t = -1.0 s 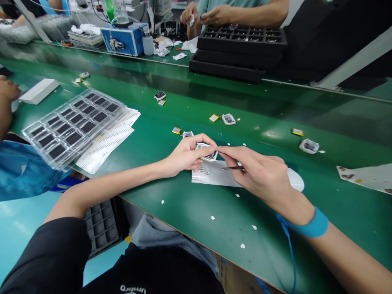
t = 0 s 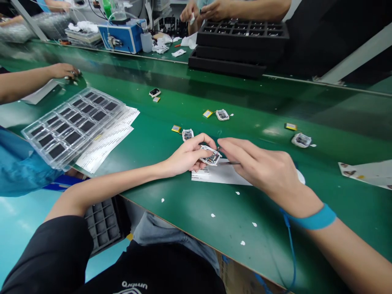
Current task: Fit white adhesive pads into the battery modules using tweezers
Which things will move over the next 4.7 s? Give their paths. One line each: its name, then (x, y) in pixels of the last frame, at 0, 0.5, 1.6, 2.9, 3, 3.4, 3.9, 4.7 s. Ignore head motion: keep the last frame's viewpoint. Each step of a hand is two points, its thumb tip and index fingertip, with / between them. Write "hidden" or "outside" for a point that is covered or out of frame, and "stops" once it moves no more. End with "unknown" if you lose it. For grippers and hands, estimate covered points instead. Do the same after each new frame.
metal tweezers: (233, 163) (226, 169) (237, 149) (236, 150) (234, 149) (233, 149) (248, 139) (258, 138)
white module with yellow battery: (210, 155) (209, 157) (212, 161) (197, 159) (197, 159) (197, 159) (200, 157) (216, 158)
small white adhesive pad: hidden hidden hidden hidden hidden (207, 163) (213, 151) (218, 155)
left hand: (213, 153)/(212, 149) (215, 154)/(210, 150) (228, 157)/(208, 153) (200, 163)/(202, 167) (200, 163)/(202, 167) (199, 163)/(201, 167) (202, 162)/(206, 163) (224, 176)/(233, 151)
right hand: (240, 150)/(217, 143) (237, 158)/(215, 155) (211, 151)/(215, 163) (222, 147)/(221, 162) (219, 148)/(220, 161) (221, 145)/(218, 158) (239, 132)/(230, 143) (244, 132)/(233, 144)

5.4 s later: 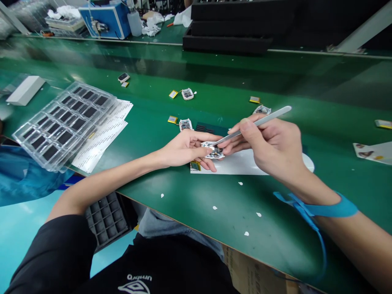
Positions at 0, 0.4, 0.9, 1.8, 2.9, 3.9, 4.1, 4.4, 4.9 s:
metal tweezers: (253, 125) (251, 118) (238, 132) (249, 152) (237, 155) (239, 154) (240, 149) (240, 146) (243, 143)
white module with yellow battery: (213, 150) (205, 126) (207, 139) (200, 115) (198, 120) (199, 121) (200, 120) (201, 120) (172, 98)
left hand: (220, 154)/(230, 144) (207, 126)/(209, 128) (204, 137)/(210, 138) (199, 113)/(203, 120) (202, 120)/(193, 124) (207, 120)/(196, 124) (212, 120)/(201, 118) (213, 122)/(204, 118) (167, 100)/(171, 98)
right hand: (235, 118)/(230, 135) (237, 113)/(234, 125) (225, 132)/(218, 137) (237, 145)/(220, 136) (227, 147)/(210, 140) (229, 144)/(211, 140) (227, 144)/(214, 134) (227, 142)/(213, 132) (226, 140)/(213, 132)

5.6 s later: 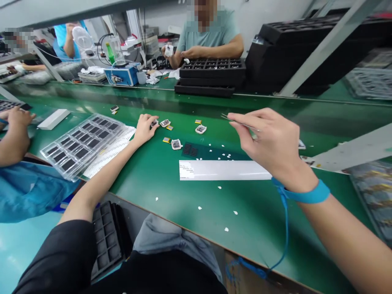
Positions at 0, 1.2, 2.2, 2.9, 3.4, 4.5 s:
metal tweezers: (241, 123) (217, 107) (203, 165) (209, 160) (202, 166) (203, 167)
white module with yellow battery: (154, 123) (143, 139) stops
white module with yellow battery: (201, 129) hidden (179, 151) (186, 152) (183, 153) (182, 151)
right hand: (234, 121)/(227, 117) (211, 113)/(200, 111) (192, 159)/(190, 153) (196, 155)/(197, 157) (197, 158)/(190, 155) (198, 157)/(194, 157)

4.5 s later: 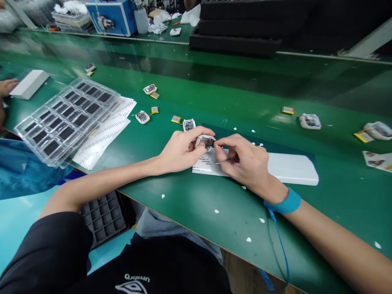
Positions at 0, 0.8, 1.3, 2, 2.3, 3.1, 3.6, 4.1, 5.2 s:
metal tweezers: (225, 161) (233, 163) (244, 164) (245, 152) (233, 151) (228, 161) (229, 164) (226, 164) hidden
white module with yellow battery: (206, 143) (205, 150) (206, 151) (203, 148) (204, 146) (204, 149) (205, 149) (205, 151) (206, 154)
left hand: (203, 146)/(213, 139) (217, 145)/(214, 148) (223, 146)/(216, 149) (212, 142)/(213, 143) (205, 144)/(205, 139) (204, 144)/(205, 141) (205, 144)/(206, 141) (210, 147)/(207, 146) (221, 154)/(213, 151)
right hand: (218, 146)/(213, 146) (217, 146)/(213, 146) (226, 142)/(218, 140) (230, 137)/(227, 129) (217, 142)/(212, 136) (216, 147)/(204, 143) (217, 148)/(202, 144) (222, 151)/(203, 142) (223, 132)/(227, 158)

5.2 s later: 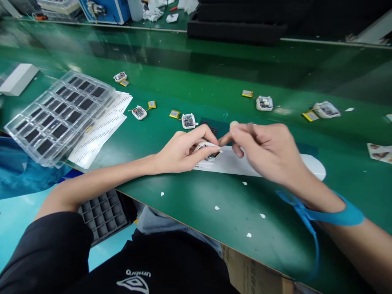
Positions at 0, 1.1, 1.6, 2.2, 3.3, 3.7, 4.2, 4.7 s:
metal tweezers: hidden (250, 124) (265, 118) (272, 114) (268, 117) (265, 118) (263, 119) (261, 113)
white module with yellow battery: (206, 150) (204, 150) (198, 147) (204, 148) (217, 145) (217, 145) (216, 146) (204, 124)
left hand: (222, 150)/(213, 147) (214, 156)/(205, 153) (205, 164)/(214, 142) (212, 158)/(211, 144) (221, 157)/(221, 137) (219, 157)/(221, 139) (214, 149)/(218, 139) (206, 122)/(204, 122)
right hand: (224, 127)/(228, 154) (243, 117)/(235, 132) (256, 103)/(244, 124) (265, 98)/(248, 119) (254, 103)/(240, 126) (252, 102)/(239, 129) (247, 105)/(236, 130) (252, 106)/(240, 124)

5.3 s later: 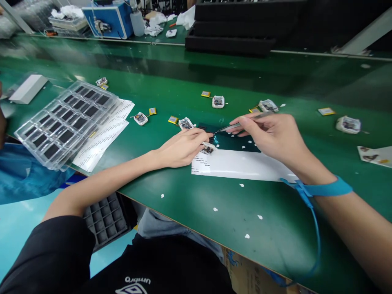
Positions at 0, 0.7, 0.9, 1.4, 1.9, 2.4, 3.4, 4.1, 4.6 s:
metal tweezers: (244, 122) (240, 132) (244, 125) (249, 122) (241, 145) (230, 153) (236, 142) (237, 127) (247, 133)
white module with yellow battery: (207, 149) (206, 147) (205, 147) (190, 111) (200, 126) (197, 125) (194, 122) (163, 90) (163, 90)
white module with yellow battery: (218, 101) (218, 101) (218, 101) (218, 101) (218, 101) (218, 101) (218, 101) (191, 95) (217, 131)
left hand: (202, 146)/(209, 144) (202, 144)/(208, 146) (201, 143)/(206, 146) (190, 115)/(192, 112) (198, 128)/(198, 126) (196, 125)/(201, 125) (203, 128)/(191, 123) (187, 96)/(186, 92) (223, 125)/(212, 120)
right hand: (235, 119)/(229, 131) (226, 132)/(222, 137) (233, 125)/(227, 127) (241, 121)/(229, 119) (232, 137)/(217, 135) (221, 148)/(203, 152) (221, 140)/(207, 134) (228, 126)/(216, 127) (230, 130)/(227, 130)

